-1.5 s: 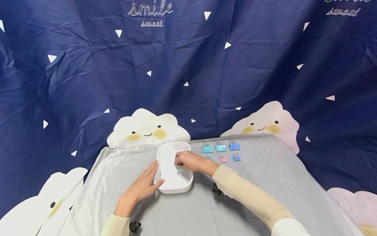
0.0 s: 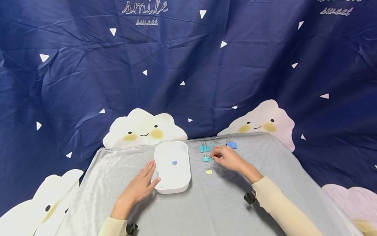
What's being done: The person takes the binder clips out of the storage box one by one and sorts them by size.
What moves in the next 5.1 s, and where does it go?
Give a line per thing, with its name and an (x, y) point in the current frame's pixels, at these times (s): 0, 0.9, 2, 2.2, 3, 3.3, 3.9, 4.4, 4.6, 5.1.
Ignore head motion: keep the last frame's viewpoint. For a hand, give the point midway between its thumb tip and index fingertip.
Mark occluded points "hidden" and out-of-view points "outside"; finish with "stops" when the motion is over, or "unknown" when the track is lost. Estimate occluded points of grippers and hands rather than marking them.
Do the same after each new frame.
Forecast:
small teal binder clip: (211, 159) (222, 169) stops
right hand: (216, 158) (228, 168) (228, 168) (229, 167) (203, 150) (190, 148) (174, 154) (173, 162) (176, 164) (179, 163)

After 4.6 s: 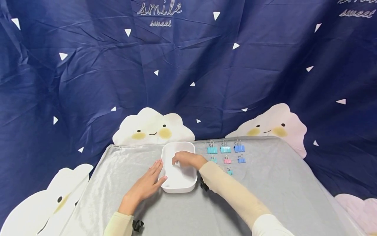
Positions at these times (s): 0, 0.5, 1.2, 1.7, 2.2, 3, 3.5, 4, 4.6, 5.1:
small blue binder clip: hidden hidden hidden hidden (181, 157) (191, 152) (201, 148) (216, 147) (234, 155) (241, 165)
right hand: (183, 165) (187, 163) (188, 164) (187, 161) (184, 157) (191, 151) (201, 146) (218, 145) (237, 153) (247, 163)

